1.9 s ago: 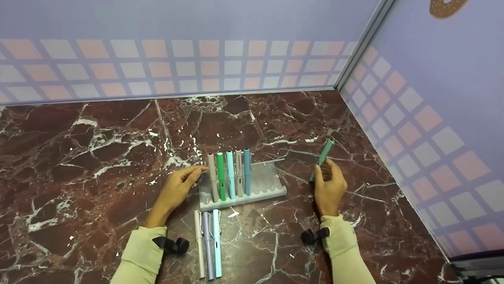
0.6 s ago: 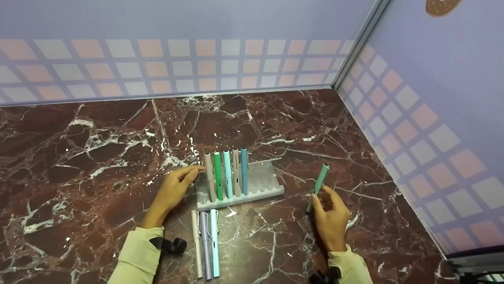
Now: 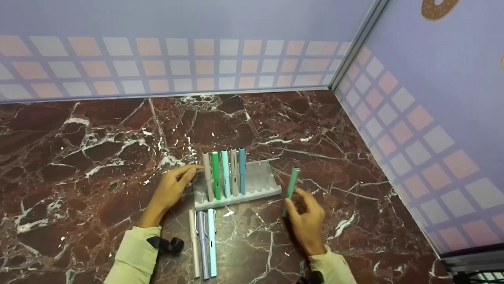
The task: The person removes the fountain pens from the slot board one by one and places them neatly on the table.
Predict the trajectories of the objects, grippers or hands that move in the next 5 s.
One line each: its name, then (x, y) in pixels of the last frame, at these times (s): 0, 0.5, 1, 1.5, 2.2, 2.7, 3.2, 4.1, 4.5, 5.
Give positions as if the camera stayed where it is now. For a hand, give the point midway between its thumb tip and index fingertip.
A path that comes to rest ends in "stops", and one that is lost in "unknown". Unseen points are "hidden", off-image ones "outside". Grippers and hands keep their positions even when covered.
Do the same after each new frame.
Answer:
sage green fountain pen: (290, 192) (226, 205) (226, 205) (227, 205) (226, 206) (226, 207) (241, 228) (228, 237) (227, 238) (219, 242)
right hand: (285, 192) (226, 203) (225, 204) (225, 205) (224, 206) (224, 206) (237, 225) (228, 236) (226, 238) (218, 239)

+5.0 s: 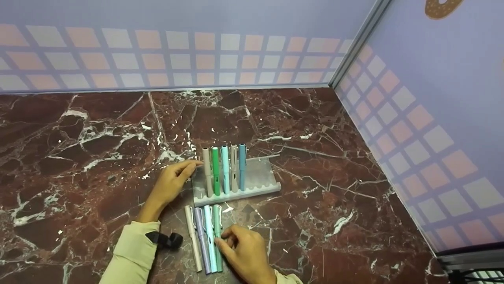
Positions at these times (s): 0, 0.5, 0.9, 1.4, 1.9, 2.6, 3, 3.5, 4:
steel blue fountain pen: (243, 167) (243, 167) (243, 167) (242, 167) (243, 167) (242, 168) (243, 168) (245, 167) (268, 161)
right hand: (217, 235) (227, 218) (239, 189) (241, 170) (240, 172) (239, 173) (239, 173) (243, 170) (266, 163)

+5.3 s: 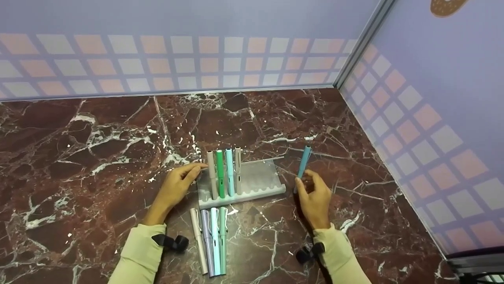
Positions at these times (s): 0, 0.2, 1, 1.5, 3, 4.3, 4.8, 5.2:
steel blue fountain pen: (302, 169) (302, 180) (300, 189) (271, 194) (234, 226) (231, 237) stops
right hand: (297, 172) (297, 183) (294, 192) (267, 198) (229, 230) (228, 240) (227, 239) (232, 228)

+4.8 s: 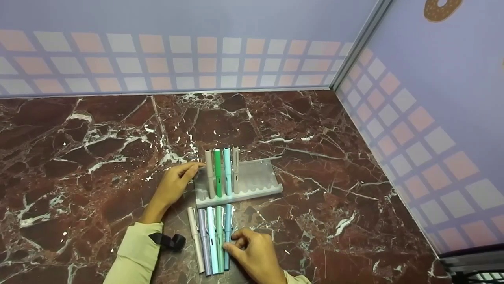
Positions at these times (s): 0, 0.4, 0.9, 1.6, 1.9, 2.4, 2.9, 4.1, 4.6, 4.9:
pale gray fountain pen: (236, 170) (236, 170) (236, 170) (236, 170) (236, 170) (251, 171) (296, 163) (304, 186) stops
right hand: (224, 238) (229, 227) (243, 191) (233, 177) (233, 177) (247, 169) (291, 162) (299, 187) stops

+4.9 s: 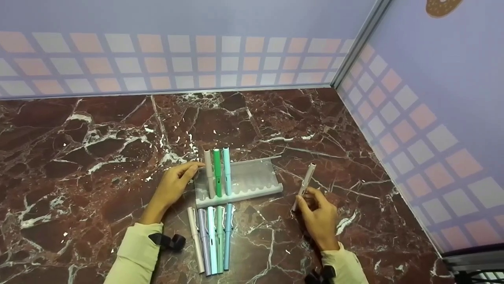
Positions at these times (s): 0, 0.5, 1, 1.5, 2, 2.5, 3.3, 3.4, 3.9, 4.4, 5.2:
pale gray fountain pen: (303, 188) (275, 193) (239, 201) (240, 203) (247, 206) (244, 214) (239, 231) (239, 231) (238, 232) (241, 232) (233, 234)
right hand: (297, 190) (269, 196) (234, 204) (235, 208) (243, 211) (240, 217) (236, 234) (236, 234) (234, 234) (237, 224) (232, 230)

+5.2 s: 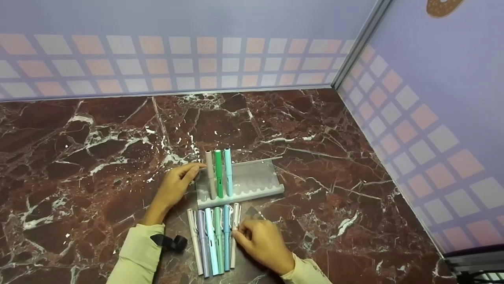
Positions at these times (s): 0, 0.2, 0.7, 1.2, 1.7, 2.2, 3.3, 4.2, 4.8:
light aqua fountain pen: (229, 173) (229, 173) (229, 173) (229, 173) (229, 173) (229, 172) (316, 158) (307, 185) (306, 190)
right hand: (234, 231) (237, 226) (233, 226) (241, 202) (230, 179) (226, 181) (305, 163) (299, 191) (295, 195)

